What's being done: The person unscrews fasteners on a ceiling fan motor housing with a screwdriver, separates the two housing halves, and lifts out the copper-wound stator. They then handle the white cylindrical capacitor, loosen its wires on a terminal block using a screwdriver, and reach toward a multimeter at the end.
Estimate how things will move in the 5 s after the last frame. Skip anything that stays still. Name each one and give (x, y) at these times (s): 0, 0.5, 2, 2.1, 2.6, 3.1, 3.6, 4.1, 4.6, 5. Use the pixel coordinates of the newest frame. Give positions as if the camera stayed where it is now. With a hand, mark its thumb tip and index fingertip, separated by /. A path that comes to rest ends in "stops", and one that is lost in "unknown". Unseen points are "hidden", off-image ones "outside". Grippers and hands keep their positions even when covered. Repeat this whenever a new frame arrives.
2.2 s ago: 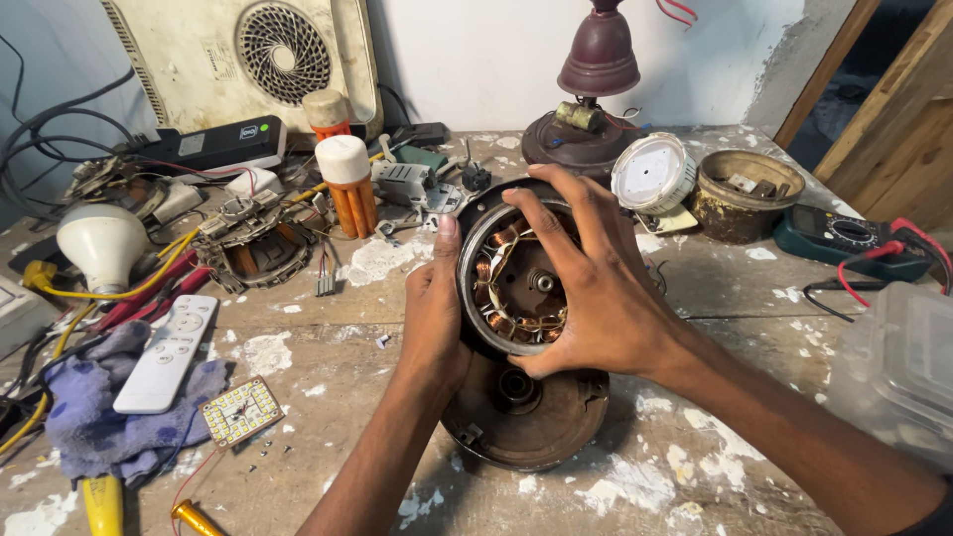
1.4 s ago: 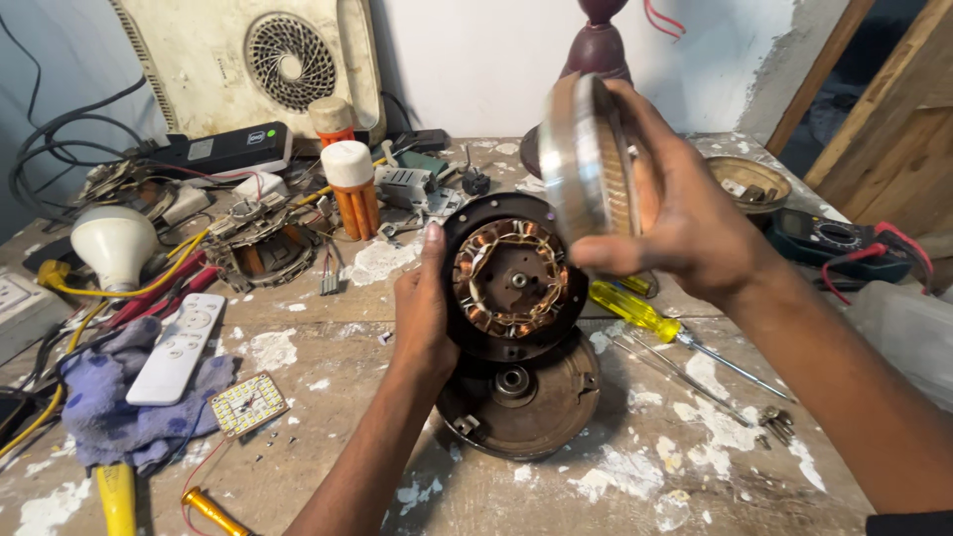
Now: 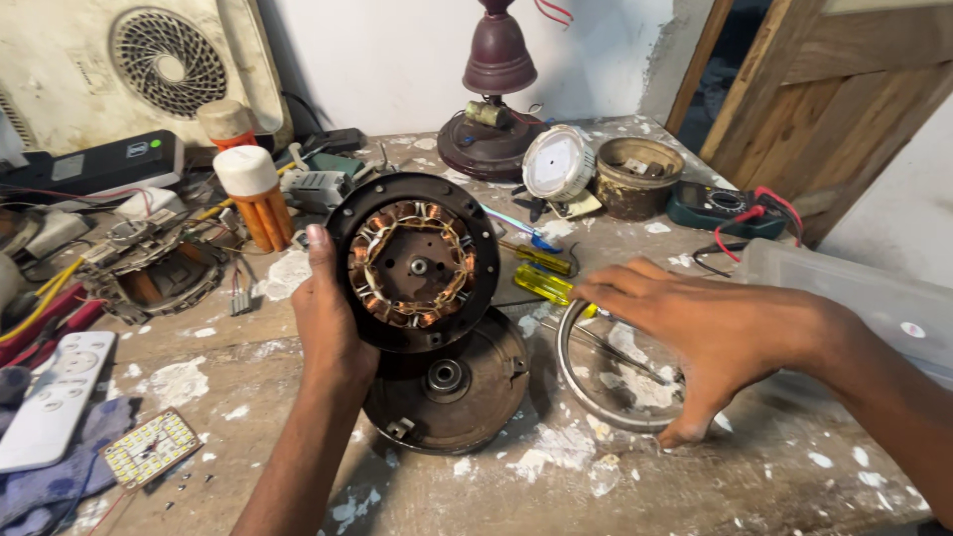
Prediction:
silver metal rotor ring: (625, 362) (589, 382) (512, 380) stops
black motor housing with copper stator: (414, 264) (407, 260) (428, 259) (437, 260) (446, 284) (444, 259) (422, 249) (394, 263) (399, 266) (406, 277)
round rusty motor cover with bearing: (445, 381) (445, 381) (445, 381) (445, 381) (445, 381) (332, 373) (298, 386) (277, 379) (275, 370) (275, 370)
small metal coil spring: hidden hidden hidden hidden hidden hidden hidden (380, 452) (380, 452) (344, 525)
left hand: (309, 233)/(368, 231) (299, 235)/(357, 235) (322, 228)/(377, 241) (329, 227)/(386, 243) (354, 240)/(403, 263) (341, 306)/(299, 256) (257, 354)/(259, 315) (240, 345)/(245, 302) (325, 418)/(329, 393) outside/(344, 524)
right hand: (679, 439)/(573, 293) (626, 467)/(538, 316) (499, 299)/(516, 195) (477, 320)/(492, 173) (465, 274)/(462, 224) (453, 264)/(463, 209) (428, 279)/(433, 226) (418, 295)/(386, 266) (423, 294)/(389, 272) (433, 311)/(388, 297)

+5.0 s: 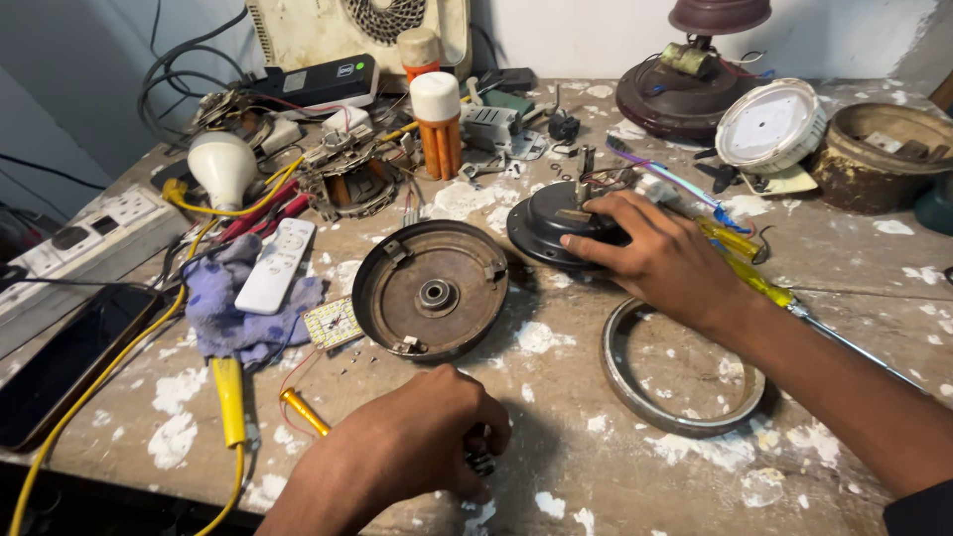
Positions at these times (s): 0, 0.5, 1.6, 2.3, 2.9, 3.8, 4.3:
small metal coil spring: (478, 456) (537, 350) (795, 371) (784, 392) (770, 385) stops
white capacitor with terminal block: hidden hidden (726, 248) (726, 248) (726, 248) (715, 223) (730, 218)
left hand: (478, 497)/(487, 457) (538, 359)/(549, 338) (663, 368)/(643, 329) (630, 347)/(631, 330) (635, 355)/(635, 315) (629, 243)/(648, 217) (650, 215)/(645, 198)
right hand: (607, 267)/(565, 241) (605, 295)/(587, 239) (823, 395)/(820, 377) (803, 397)/(788, 379) (764, 320)/(758, 288) (663, 271)/(666, 202) (662, 274)/(671, 196)

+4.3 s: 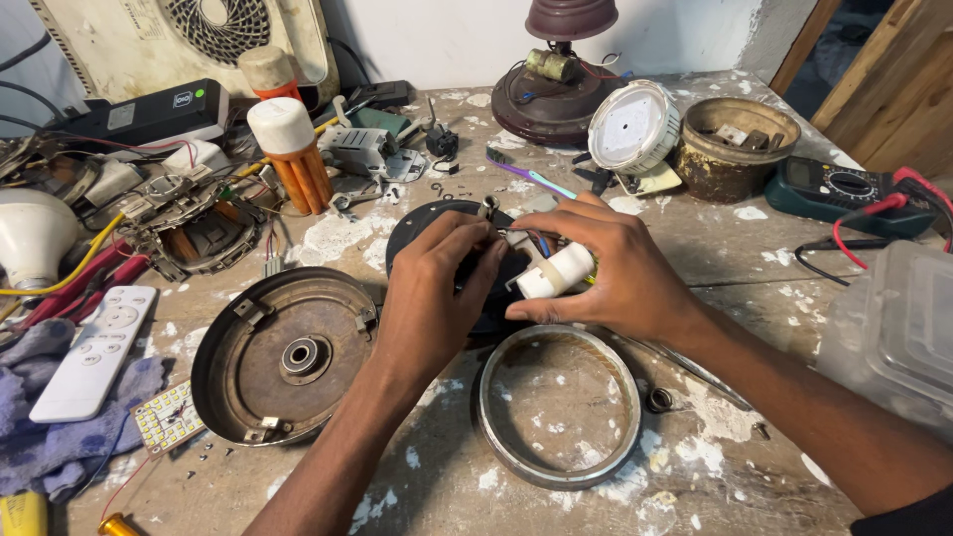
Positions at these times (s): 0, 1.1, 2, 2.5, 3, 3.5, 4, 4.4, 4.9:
white capacitor with terminal block: (552, 271) (528, 266) (527, 267) (530, 267) (586, 246) (617, 245) (603, 253) (582, 236) (576, 221)
left hand: (498, 252)/(491, 233) (478, 241)/(474, 231) (488, 260)/(486, 237) (493, 255)/(478, 233) (494, 254)/(485, 252) (502, 251)/(477, 259) (547, 267)/(534, 196) (533, 228)/(540, 180) (564, 267)/(567, 213)
right hand: (519, 318)/(517, 228) (541, 279)/(515, 214) (521, 298)/(510, 223) (520, 295)/(516, 219) (610, 248)/(550, 203) (670, 209)/(561, 206) (615, 253)/(573, 198) (582, 276)/(575, 206) (557, 292)/(596, 222)

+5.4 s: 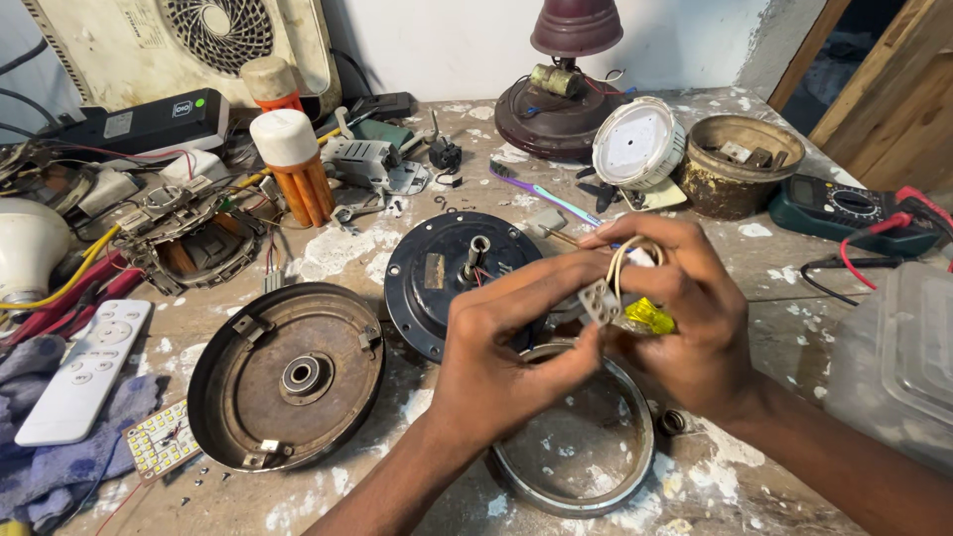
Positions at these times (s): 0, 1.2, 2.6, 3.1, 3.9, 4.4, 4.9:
white capacitor with terminal block: (614, 290) (591, 321) (593, 345) (595, 354) (597, 342) (599, 352) (570, 293)
left hand: (593, 331)/(599, 268) (569, 291)/(591, 248) (573, 302)/(597, 272) (575, 312)/(602, 284) (582, 314)/(593, 268) (581, 324)/(613, 288) (556, 314)/(589, 266)
right hand: (577, 321)/(612, 271) (615, 292)/(617, 257) (611, 312)/(614, 288) (627, 335)/(619, 313) (621, 306)/(617, 286) (623, 327)/(622, 308) (666, 326)/(652, 295)

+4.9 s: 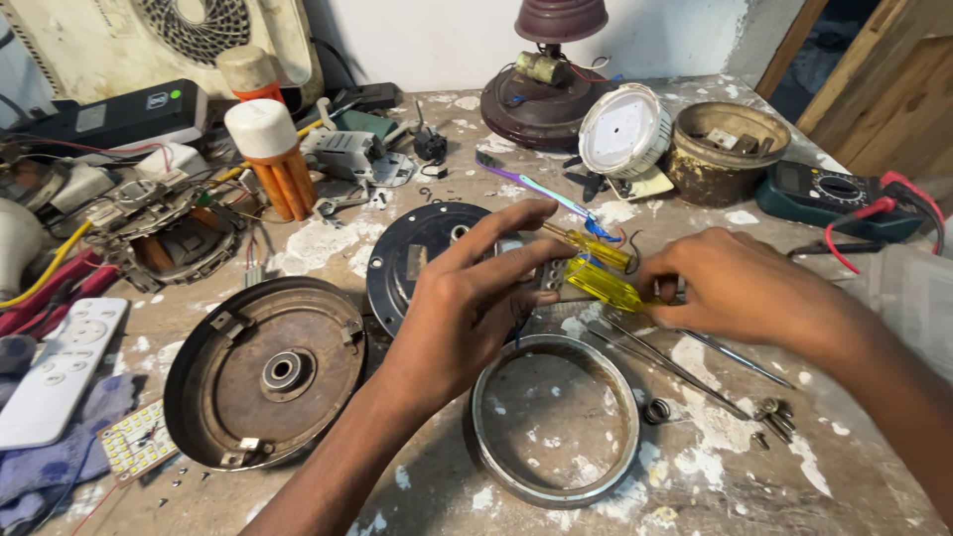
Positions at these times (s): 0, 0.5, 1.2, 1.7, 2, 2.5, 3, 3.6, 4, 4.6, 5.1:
white capacitor with terminal block: (548, 278) (549, 279) (551, 279) (553, 299) (550, 302) (551, 303) (547, 301) (536, 295) (532, 294) stops
small yellow tester screwdriver: (593, 247) (593, 247) (593, 247) (593, 247) (593, 247) (593, 247) (597, 246) (698, 232) (676, 258) (691, 270) (683, 284)
left hand: (534, 301)/(566, 249) (561, 315)/(570, 268) (542, 290)/(547, 238) (535, 321)/(555, 274) (544, 325)/(555, 276) (547, 328)/(552, 281) (538, 324)/(552, 276) (550, 319)/(566, 268) (553, 319)/(561, 265) (547, 319)/(556, 265) (538, 316)/(545, 265)
right hand: (649, 311)/(635, 281) (673, 279)/(662, 273) (631, 273)/(633, 251) (638, 254)/(639, 241) (627, 313)/(636, 286) (630, 318)/(635, 295) (610, 260)/(622, 239) (738, 210)/(726, 177) (686, 257)/(715, 215) (697, 271)/(747, 224) (674, 281)/(752, 241)

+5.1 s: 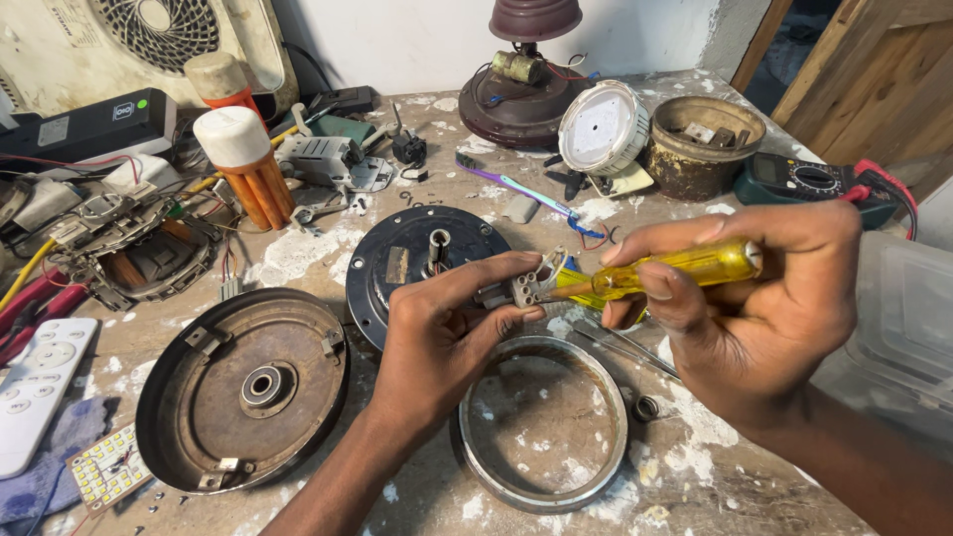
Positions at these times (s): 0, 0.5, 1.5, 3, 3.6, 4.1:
small yellow tester screwdriver: (667, 270) (643, 285) (624, 257) (606, 266) (617, 271) (610, 277)
left hand: (524, 312)/(528, 260) (504, 304)/(522, 256) (495, 291)/(515, 249) (502, 295)/(516, 251) stops
right hand: (658, 268)/(735, 223) (623, 284)/(718, 252) (601, 284)/(626, 227) (577, 294)/(611, 254) (587, 305)/(603, 248) (590, 333)/(597, 283)

